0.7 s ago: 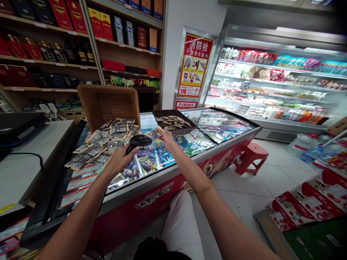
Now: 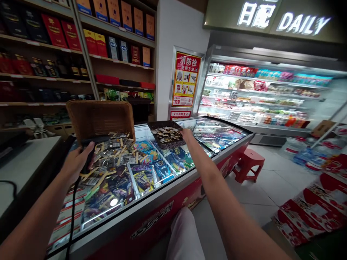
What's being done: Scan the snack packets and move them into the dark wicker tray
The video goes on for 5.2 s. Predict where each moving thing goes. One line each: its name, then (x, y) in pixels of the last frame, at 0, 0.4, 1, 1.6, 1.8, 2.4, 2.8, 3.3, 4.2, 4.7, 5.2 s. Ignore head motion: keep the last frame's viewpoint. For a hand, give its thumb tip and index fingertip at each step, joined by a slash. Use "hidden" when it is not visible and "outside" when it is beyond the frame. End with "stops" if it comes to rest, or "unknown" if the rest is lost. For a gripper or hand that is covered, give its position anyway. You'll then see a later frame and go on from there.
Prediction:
black barcode scanner: (89, 147) (94, 150) (102, 156) (125, 150) (129, 152) (113, 149) (96, 148) (98, 151) (102, 154) stops
dark wicker tray: (168, 134) (168, 134) (168, 134) (168, 134) (168, 134) (168, 134) (168, 134) (169, 133) (172, 137) (176, 136) (176, 137)
snack packet: hidden (129, 158) (129, 157) (145, 142) (148, 144) (173, 130) hidden hidden hidden hidden hidden

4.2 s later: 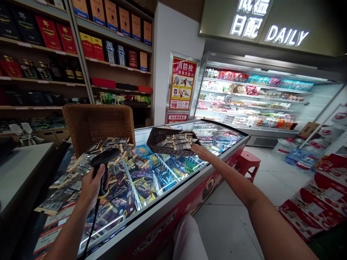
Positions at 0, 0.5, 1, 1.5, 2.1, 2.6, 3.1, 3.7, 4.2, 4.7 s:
black barcode scanner: (104, 161) (104, 161) (102, 163) (108, 162) (123, 167) (123, 166) (107, 163) (68, 164) (72, 163) (117, 163)
snack packet: hidden hidden (135, 163) (142, 153) (145, 154) (145, 152) (169, 134) hidden hidden hidden
snack packet: hidden hidden hidden hidden hidden hidden hidden (110, 173) (133, 151) (139, 150)
left hand: (107, 164)/(105, 173) (106, 164)/(104, 172) (105, 165)/(104, 174) (109, 165)/(108, 174) (122, 171)/(119, 181) (122, 170)/(119, 180) (107, 167)/(107, 174) (65, 164)/(76, 171) (83, 163)/(79, 172) (120, 171)/(114, 178)
right hand: (197, 152)/(189, 150) (196, 144)/(193, 143) (134, 167)/(139, 160) (140, 158)/(144, 149) (151, 145)/(151, 148) (151, 144)/(152, 145) (165, 137)/(169, 134) (107, 178)/(122, 176) (133, 152)/(139, 149) (142, 141)/(144, 145)

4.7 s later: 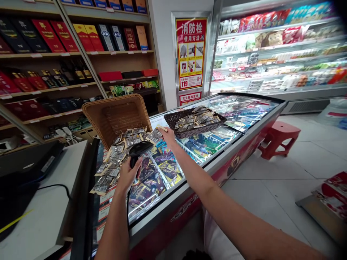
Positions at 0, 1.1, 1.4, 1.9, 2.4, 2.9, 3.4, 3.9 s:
black barcode scanner: (138, 151) (89, 157) (94, 156) (131, 152) (138, 152) (110, 153) (54, 178) (83, 159)
snack packet: hidden hidden (131, 170) (155, 138) (157, 136) (175, 116) hidden hidden
snack packet: hidden hidden hidden hidden hidden hidden (112, 177) (140, 142)
left hand: (143, 158)/(139, 164) (91, 158)/(99, 161) (97, 157)/(103, 161) (135, 157)/(133, 163) (144, 160)/(139, 166) (116, 154)/(116, 159) (55, 173)/(68, 177) (89, 159)/(95, 163)
right hand: (157, 127)/(160, 130) (142, 143)/(147, 146) (128, 181)/(139, 174) (159, 130)/(161, 133) (162, 128)/(162, 131) (173, 120)/(174, 119) (110, 173)/(120, 169) (139, 150)/(145, 141)

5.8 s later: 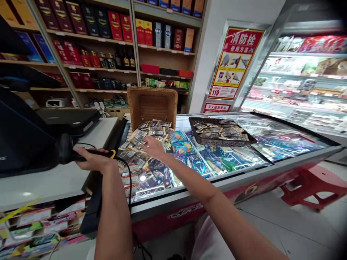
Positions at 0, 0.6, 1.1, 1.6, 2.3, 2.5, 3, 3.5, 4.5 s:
black barcode scanner: (73, 152) (117, 130) (162, 140) (164, 140) (121, 133) (120, 133) (137, 133) (158, 138) (162, 141)
snack packet: (138, 143) (167, 134) (179, 134) (180, 133) hidden hidden hidden hidden hidden
snack packet: hidden hidden hidden hidden hidden (141, 156) (166, 135) (177, 132) (178, 132)
left hand: (77, 147)/(84, 151) (123, 130)/(122, 138) (163, 147)/(158, 152) (166, 149)/(159, 153) (126, 134)/(124, 141) (124, 134)/(124, 140) (141, 135)/(137, 141) (159, 145)/(152, 150) (162, 148)/(155, 154)
right hand: (141, 145)/(143, 142) (164, 132)/(168, 133) (183, 127)/(183, 130) (183, 128)/(184, 131) (166, 135)/(171, 136) (138, 162)/(147, 158) (168, 132)/(170, 132) (182, 129)/(184, 132) (183, 127)/(185, 132)

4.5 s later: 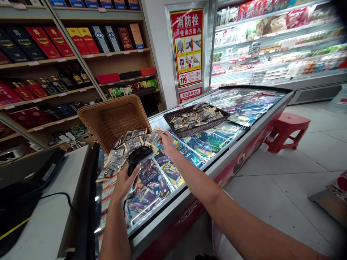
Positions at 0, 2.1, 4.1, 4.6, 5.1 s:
black barcode scanner: (138, 157) (85, 170) hidden (68, 187) (89, 169)
snack packet: hidden (139, 142) (172, 116) hidden hidden
snack packet: hidden hidden hidden (114, 167) (151, 135)
left hand: (140, 165)/(137, 174) (92, 167)/(97, 175) unknown
right hand: (157, 131)/(162, 136) (140, 138)/(145, 138) (169, 119)/(170, 120) (112, 171)/(120, 161) (147, 140)/(155, 134)

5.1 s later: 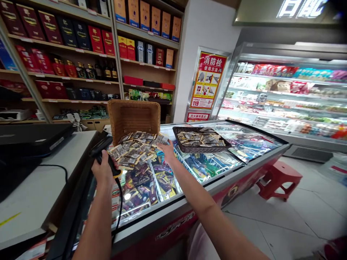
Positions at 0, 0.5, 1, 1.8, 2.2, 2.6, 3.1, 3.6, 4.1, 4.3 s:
black barcode scanner: (103, 151) (140, 151) (144, 153) (95, 149) (80, 157) (85, 156) (125, 149) (142, 152) stops
snack packet: (160, 141) (164, 142) (163, 143) (167, 142) hidden hidden hidden hidden hidden hidden
snack packet: hidden hidden hidden hidden hidden (120, 150) (163, 142) stops
left hand: (106, 150)/(107, 156) (143, 157)/(137, 163) (147, 160)/(142, 167) (102, 147)/(100, 155) (84, 156)/(89, 161) (89, 155)/(94, 161) (131, 152)/(127, 159) (146, 158)/(141, 164) (148, 162)/(143, 167) (148, 161)/(143, 167)
right hand: (156, 144)/(164, 141) (168, 140)/(168, 140) (168, 140)/(169, 140) (172, 139)/(173, 139) (153, 135)/(153, 137) (119, 154)/(124, 154) (161, 144)/(166, 141) (170, 140)/(170, 141) stops

